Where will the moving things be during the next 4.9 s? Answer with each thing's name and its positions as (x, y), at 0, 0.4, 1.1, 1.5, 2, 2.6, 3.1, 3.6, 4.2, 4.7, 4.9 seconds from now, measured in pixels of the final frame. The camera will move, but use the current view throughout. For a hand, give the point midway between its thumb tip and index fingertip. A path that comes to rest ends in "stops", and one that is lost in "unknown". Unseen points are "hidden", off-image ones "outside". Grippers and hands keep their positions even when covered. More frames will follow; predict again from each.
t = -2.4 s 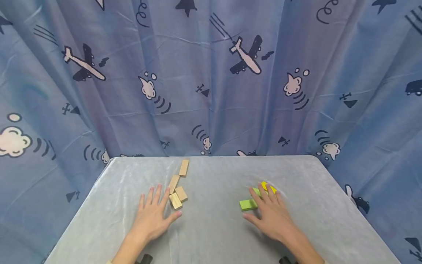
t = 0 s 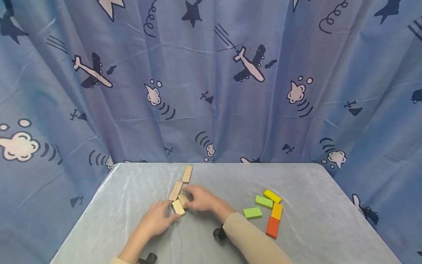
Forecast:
plain wooden block: (183, 199) (183, 200) (193, 202) (205, 205) (216, 217) (219, 232) (214, 233) stops
pale striped wooden block: (178, 208) (178, 208) (178, 208) (178, 208) (178, 208) (180, 208) (186, 209) (186, 209) (205, 208) (212, 212) (213, 213)
left hand: (183, 207) (183, 207) (184, 208) (184, 208) (184, 208) (186, 209) (192, 211) (195, 211) (213, 210) (219, 212) (219, 212)
right hand: (190, 197) (189, 199) (199, 202) (210, 205) (222, 217) (225, 232) (220, 235) (223, 235) stops

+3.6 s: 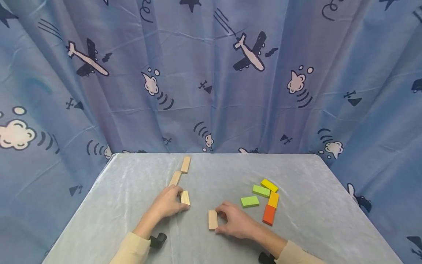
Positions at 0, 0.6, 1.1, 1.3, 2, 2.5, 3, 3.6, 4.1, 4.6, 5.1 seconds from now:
pale striped wooden block: (185, 198) (204, 197) (211, 201) stops
plain wooden block: (175, 179) (175, 179) (175, 179) (175, 179) (175, 179) (175, 179) (175, 179) (175, 179) (177, 180) (179, 180) (185, 179)
left hand: (194, 199) (212, 198) (218, 201) (218, 200) (219, 201) (218, 201) (203, 180) (186, 173) (185, 178) (186, 179) (193, 178)

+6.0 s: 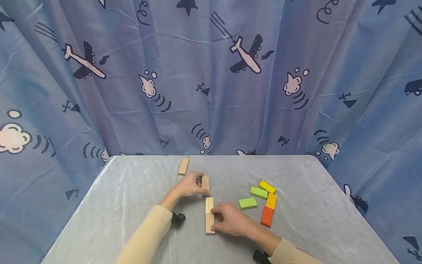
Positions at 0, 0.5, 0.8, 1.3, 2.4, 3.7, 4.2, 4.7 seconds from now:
plain wooden block: (183, 166) (183, 166) (183, 166) (183, 166) hidden (185, 165) (188, 166) (199, 165)
left hand: (213, 183) (216, 184) (217, 184) (217, 185) (206, 165) (193, 165) (196, 168) (207, 169)

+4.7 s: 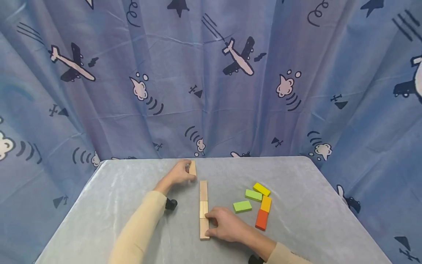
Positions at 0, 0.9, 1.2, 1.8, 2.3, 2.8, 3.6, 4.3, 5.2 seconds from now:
plain wooden block: (193, 169) (203, 171) stops
light green block: (243, 207) (243, 207) (243, 207) (243, 207) (243, 207) (242, 207) (232, 197) (217, 191) (215, 191)
left hand: (201, 172) (211, 170) (211, 169) (211, 173) (210, 184) (211, 192) stops
right hand: (212, 226) (211, 226) (211, 226) (214, 222) (238, 208) (249, 205) (241, 197) (225, 190) (228, 190)

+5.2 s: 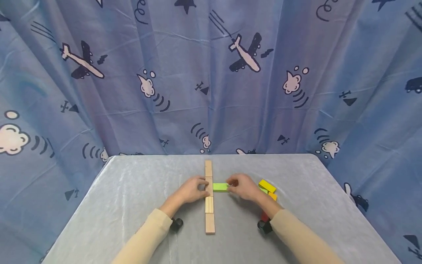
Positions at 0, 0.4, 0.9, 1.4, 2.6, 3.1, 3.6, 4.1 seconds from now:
light green block: (263, 191) (263, 191) (263, 191) (263, 191) (253, 189) (241, 187) (236, 188) (237, 188)
right hand: (234, 186) (246, 191) (269, 198) (275, 194) (263, 190) (251, 187) (247, 189) (248, 189)

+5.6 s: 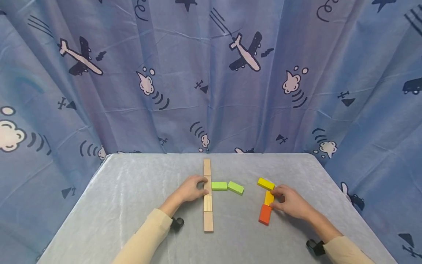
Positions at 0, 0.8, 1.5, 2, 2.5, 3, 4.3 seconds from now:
orange-yellow block: (269, 198) (263, 196) (250, 198) stops
right hand: (275, 199) (269, 197) (256, 198) (254, 200) (259, 200) (265, 209) (262, 215)

